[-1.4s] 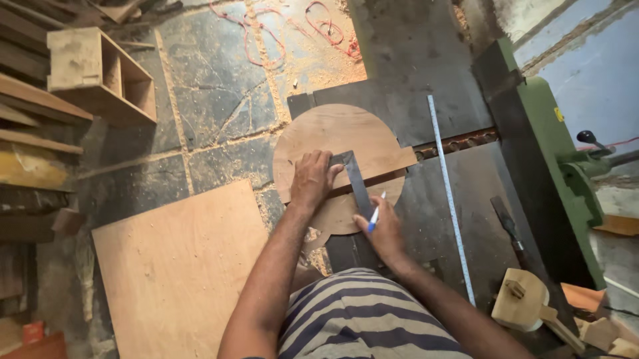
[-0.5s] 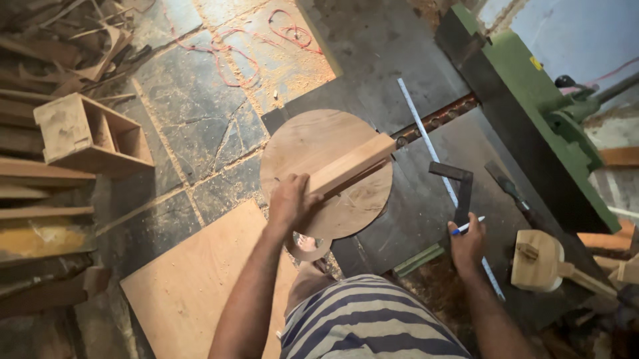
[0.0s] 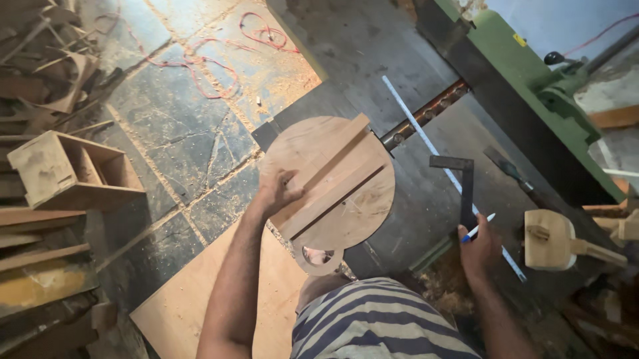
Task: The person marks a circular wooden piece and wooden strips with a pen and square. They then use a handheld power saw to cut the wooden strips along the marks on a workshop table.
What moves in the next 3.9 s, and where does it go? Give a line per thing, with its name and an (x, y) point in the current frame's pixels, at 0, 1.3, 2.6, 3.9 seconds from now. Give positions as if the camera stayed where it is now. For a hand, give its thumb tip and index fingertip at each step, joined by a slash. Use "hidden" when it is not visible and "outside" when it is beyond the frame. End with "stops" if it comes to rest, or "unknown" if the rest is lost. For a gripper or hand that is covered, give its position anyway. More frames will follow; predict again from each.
black metal try square: (466, 182) (469, 175) (356, 215) (356, 221)
white pen with blue cap: (477, 228) (488, 208) (393, 227) (390, 224)
wooden strip: (332, 198) (349, 203) (364, 209) (351, 194)
left hand: (306, 193)/(296, 170) (330, 245)/(322, 225) (348, 216)/(324, 200) (348, 227)/(332, 216)
right hand: (456, 224)/(477, 208) (461, 201)/(479, 188) (379, 241)/(380, 218) (381, 225)/(380, 215)

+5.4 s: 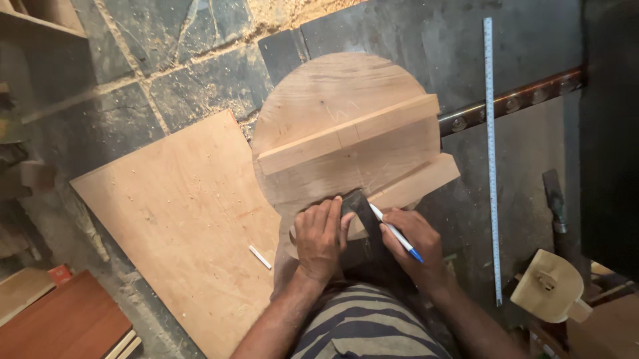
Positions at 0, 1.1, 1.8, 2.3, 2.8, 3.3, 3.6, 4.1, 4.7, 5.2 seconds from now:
black metal try square: (366, 215) (365, 209) (364, 213) (380, 207) (381, 206) (380, 205) (381, 206) (383, 209) (470, 163) (397, 200)
white pen with blue cap: (395, 232) (395, 224) (435, 241) (420, 227) (417, 224) (414, 224) (411, 224) (433, 242) (476, 223) (421, 237)
left hand: (352, 215)/(338, 196) (349, 206)/(335, 190) (350, 212)/(336, 194) (366, 209)/(351, 189) (368, 209)/(353, 187) (369, 210)/(353, 188) (367, 209)/(353, 187) (365, 206)/(351, 186) (359, 223)/(345, 195) (364, 213)/(340, 180)
right hand: (384, 229)/(386, 217) (385, 224)/(386, 214) (420, 234)/(423, 224) (407, 217)/(410, 208) (402, 218)/(408, 207) (402, 218)/(405, 207) (398, 219)/(401, 206) (417, 236)/(419, 224) (457, 216)/(480, 201) (401, 241)/(416, 219)

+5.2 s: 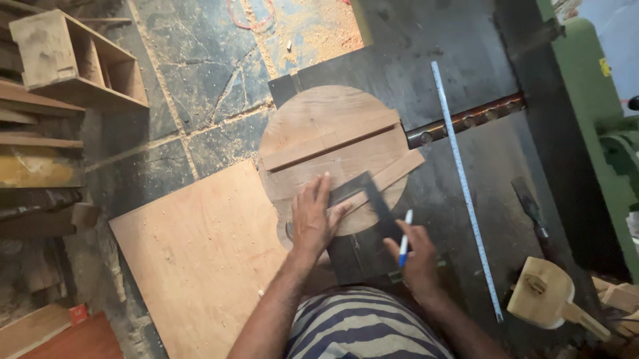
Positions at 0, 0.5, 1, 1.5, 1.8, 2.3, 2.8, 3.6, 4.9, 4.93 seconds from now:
black metal try square: (377, 199) (352, 208) (350, 205) (351, 206) (351, 206) (362, 198) (364, 198) (367, 203) (501, 185) (502, 186)
white pen with blue cap: (405, 238) (411, 242) (385, 222) (381, 222) (395, 232) (399, 210) (396, 209) (414, 229) (500, 231) (495, 232)
left hand: (347, 206)/(326, 177) (339, 214)/(325, 196) (342, 216)/(328, 197) (342, 216)/(328, 198) (341, 215)/(327, 197) (351, 206)/(337, 188) (352, 206)/(339, 188) (352, 203)/(337, 187) (314, 154)/(304, 132) (314, 154)/(304, 132)
right hand: (388, 243)/(400, 223) (397, 240)/(405, 223) (372, 217)/(374, 208) (369, 219)/(369, 209) (383, 230)/(383, 220) (385, 205)/(387, 196) (381, 205)/(384, 196) (397, 227)/(399, 216) (488, 222)/(492, 212) (482, 222)/(487, 212)

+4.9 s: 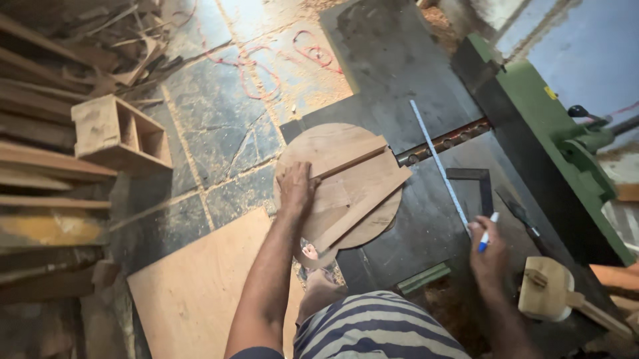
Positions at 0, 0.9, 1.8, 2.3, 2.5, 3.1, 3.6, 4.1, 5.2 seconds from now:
white pen with blue cap: (488, 232) (430, 230) (400, 213) (397, 202) (394, 195) (388, 189) (389, 191) (409, 196) (437, 254)
wooden strip: (336, 161) (387, 195) (363, 190) (349, 195) (351, 196) (348, 193) (348, 195) (352, 199) (356, 198)
wooden strip: (361, 207) (361, 207) (347, 184) (359, 189) (356, 191) (354, 197) (354, 198) (354, 198) (367, 199)
left hand: (321, 180)/(311, 162) (351, 193)/(348, 171) (332, 225)/(327, 206) (343, 224)/(339, 206) (343, 223)/(339, 204) (346, 210)/(351, 207) (346, 211)/(351, 203) (345, 212)/(350, 202) (352, 214)/(355, 213)
right hand: (475, 224)/(478, 216) (403, 238)/(412, 215) (380, 219)/(390, 204) (374, 204)/(383, 193) (374, 189)/(379, 186) (370, 183)/(370, 182) (370, 186)/(371, 184) (394, 187)/(397, 183) (420, 245)/(432, 239)

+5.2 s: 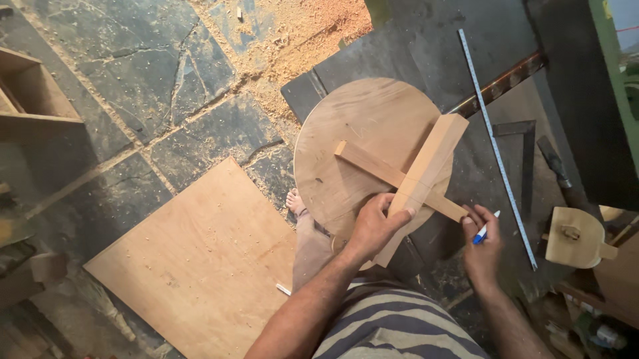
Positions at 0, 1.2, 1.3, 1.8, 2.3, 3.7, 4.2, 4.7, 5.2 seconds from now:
white pen with blue cap: (486, 227) (531, 223) (543, 221) (512, 207) (464, 200) (439, 189) (459, 154) (469, 159) (436, 201)
wooden strip: (401, 182) (418, 199) (418, 199) (418, 199) (418, 199) (395, 177) (403, 186) (397, 178) (402, 179)
wooden strip: (419, 185) (400, 176) (408, 176) (423, 200) (425, 202) (369, 204) (405, 180) (412, 188) (327, 162)
left hand: (410, 211)/(401, 200) (399, 206)/(391, 196) (402, 213)/(388, 190) (405, 228)/(415, 204) (409, 228)/(418, 205) (378, 258)/(356, 233) (400, 210)/(399, 201) (407, 213)/(407, 193) (327, 199)/(334, 182)
right hand: (467, 219)/(475, 208) (547, 221)/(525, 197) (562, 221)/(533, 195) (491, 211)/(486, 201) (447, 204)/(445, 198) (418, 197)/(428, 169) (442, 153)/(433, 136) (457, 154)/(459, 135) (417, 190)/(419, 184)

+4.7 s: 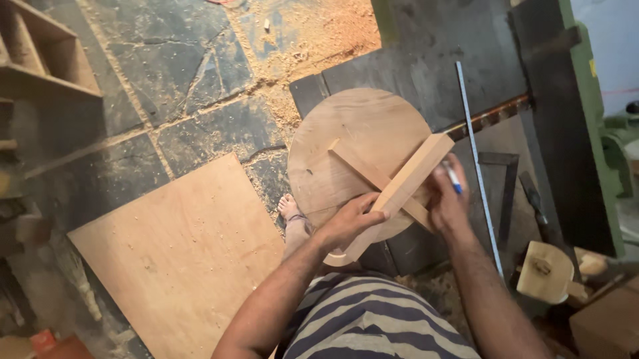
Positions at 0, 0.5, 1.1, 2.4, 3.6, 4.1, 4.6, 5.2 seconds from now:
black metal try square: (510, 178) (510, 178) (510, 178) (510, 178) (510, 178) (510, 178) (506, 175) (494, 133)
white pen with blue cap: (452, 177) (415, 210) (425, 212) (552, 287) (461, 35) (502, 201) (501, 199) (509, 166)
wooden strip: (396, 195) (320, 155) (330, 171) (358, 223) (362, 226) (369, 225) (369, 226) (358, 226)
wooden marking gauge: (548, 274) (548, 274) (548, 274) (549, 272) (436, 31) (438, 26) stops
pale blue measuring tape strip: (478, 170) (478, 170) (478, 170) (478, 170) hidden (480, 186) (495, 197) (504, 154)
left hand: (387, 215)/(390, 198) (313, 185)/(323, 174) (322, 208)/(328, 187) (365, 242)/(381, 211) (327, 246)/(324, 228) (389, 217)/(392, 201) (396, 220)/(402, 204) (364, 213)/(366, 196)
right hand: (441, 171)/(447, 155) (400, 197)/(403, 192) (412, 202)/(412, 196) (542, 278)/(581, 275) (438, 48)/(462, 19) (481, 202)/(513, 190) (482, 198)/(507, 193) (490, 167)/(487, 171)

